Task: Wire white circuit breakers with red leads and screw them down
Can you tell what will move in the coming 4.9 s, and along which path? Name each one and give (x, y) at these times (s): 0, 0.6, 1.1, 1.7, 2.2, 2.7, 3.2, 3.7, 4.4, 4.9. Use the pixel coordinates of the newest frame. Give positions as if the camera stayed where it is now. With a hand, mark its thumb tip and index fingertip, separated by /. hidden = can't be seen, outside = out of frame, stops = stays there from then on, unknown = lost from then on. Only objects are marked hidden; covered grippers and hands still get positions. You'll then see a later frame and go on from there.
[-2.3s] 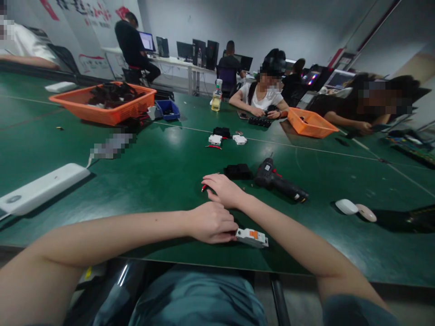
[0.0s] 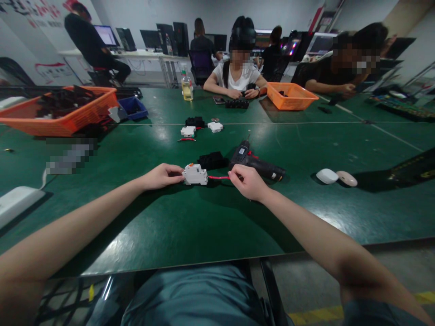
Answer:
black cordless screwdriver: (251, 161) (251, 161) (251, 161) (251, 161) (251, 161) (243, 160) (260, 156) (260, 193) (252, 195) (252, 193)
left hand: (185, 179)/(189, 179) (185, 179)/(189, 178) (184, 181)/(190, 179) (183, 182)/(188, 178) (182, 179)/(185, 170) (186, 180)/(187, 176) (185, 182)/(186, 177) stops
right hand: (229, 172)/(236, 181) (228, 174)/(235, 182) (225, 179)/(230, 183) (224, 180)/(228, 182) (243, 163)/(242, 164) (242, 168)/(252, 158) (247, 160)/(252, 161) (244, 188)/(241, 189) (234, 192)/(234, 197) (233, 188)/(232, 195)

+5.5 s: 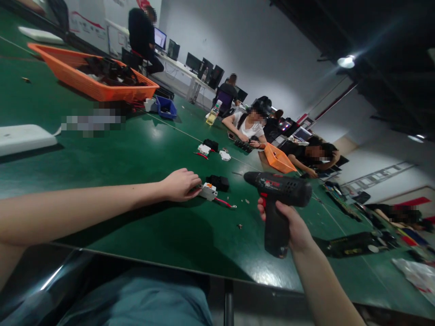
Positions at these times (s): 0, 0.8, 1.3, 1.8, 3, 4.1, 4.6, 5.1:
red lead with ring terminal: (225, 203) (226, 204) (215, 199) (207, 196) (207, 196) (205, 203) (204, 193) (199, 189)
black cordless screwdriver: (278, 202) (256, 191) (253, 193) (252, 194) (247, 195) (256, 190) stops
left hand: (200, 190)/(198, 188) (223, 204)/(225, 198) (211, 197)/(210, 195) (200, 195)/(200, 193) (199, 193)/(197, 193) (197, 194)/(201, 193) (198, 187)/(198, 186) (191, 184)/(191, 183)
right hand: (272, 200)/(262, 198) (254, 199)/(260, 199) (252, 200)/(259, 201) (250, 201)/(257, 201) (245, 203)/(246, 194) (234, 203)/(233, 185) (240, 197)/(235, 189) (232, 200)/(229, 191)

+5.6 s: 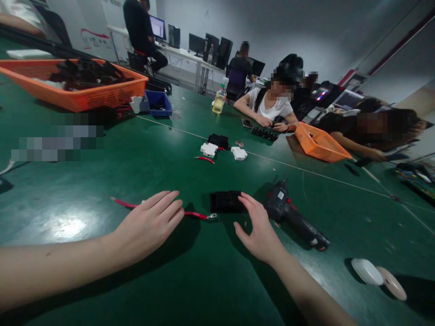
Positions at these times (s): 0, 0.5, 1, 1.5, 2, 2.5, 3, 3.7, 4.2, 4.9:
black plastic socket housing: (226, 202) (229, 205) (232, 210) (241, 213) (237, 220) (236, 228) (234, 227) (245, 209) stops
left hand: (175, 218)/(182, 213) (180, 212)/(186, 208) (178, 212)/(185, 206) (178, 212)/(187, 209) (180, 211)/(185, 209) (181, 210)/(187, 207) (181, 210)/(187, 208) (180, 209)/(182, 208) stops
right hand: (239, 222)/(238, 199) (241, 227)/(241, 206) (241, 223)/(243, 206) (244, 222)/(249, 202) (253, 211)/(245, 213) (249, 213)/(242, 220) (236, 238)/(235, 214) (207, 221)/(212, 220) (207, 218)/(214, 222) (206, 214)/(212, 222)

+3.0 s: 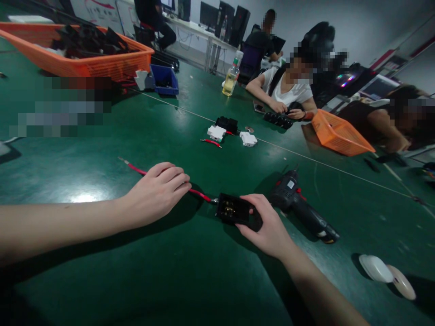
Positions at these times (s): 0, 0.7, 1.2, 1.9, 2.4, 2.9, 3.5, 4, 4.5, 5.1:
red lead with ring terminal: (203, 196) (202, 197) (202, 194) (202, 191) (202, 190) (203, 190) (202, 192) (200, 185) (199, 185) (200, 182)
black plastic socket housing: (239, 212) (252, 194) (252, 194) (252, 194) (252, 194) (252, 194) (252, 194) (243, 198) (230, 209) (230, 205)
left hand: (184, 190)/(191, 189) (184, 189)/(185, 188) (182, 187)/(183, 189) (182, 186)/(182, 189) (182, 186)/(181, 189) (181, 187)/(184, 188) (183, 190)/(185, 188) (182, 181)/(182, 182) (181, 181)/(182, 181) (182, 181)/(185, 179)
right hand: (240, 222)/(240, 199) (210, 203)/(216, 203) (211, 201)/(218, 205) (209, 197)/(215, 205) (208, 196)/(214, 204) (210, 203)/(215, 197) (211, 208)/(211, 200) (243, 209)/(245, 190) (231, 219)/(231, 198) (229, 217)/(231, 195)

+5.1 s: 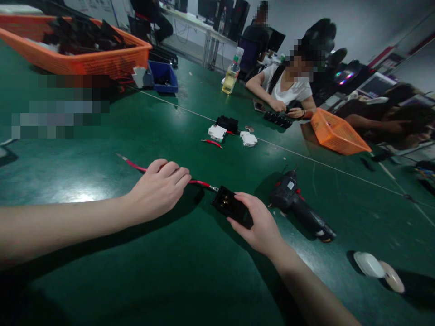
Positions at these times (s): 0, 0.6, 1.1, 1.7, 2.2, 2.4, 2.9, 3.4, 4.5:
left hand: (185, 183)/(188, 181) (183, 184)/(187, 182) (183, 185)/(189, 183) (186, 188)/(193, 184) (186, 189)/(196, 182) (185, 188)/(197, 172) (183, 186)/(185, 180) (183, 187)/(187, 182) (183, 187)/(186, 184)
right hand: (232, 218)/(234, 197) (233, 217)/(233, 195) (234, 215)/(235, 192) (228, 216)/(229, 190) (230, 216)/(233, 191) (230, 216)/(233, 192) (232, 216)/(233, 193) stops

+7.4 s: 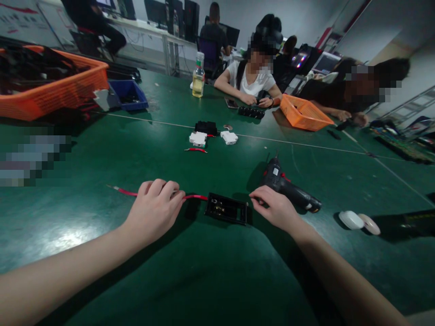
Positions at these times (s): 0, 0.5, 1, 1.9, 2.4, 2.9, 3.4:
right hand: (255, 200)/(250, 197) (257, 199)/(251, 197) (251, 204)/(247, 200) (252, 202)/(246, 197) (252, 201)/(248, 198) (249, 199)/(249, 197) (247, 195)/(246, 193)

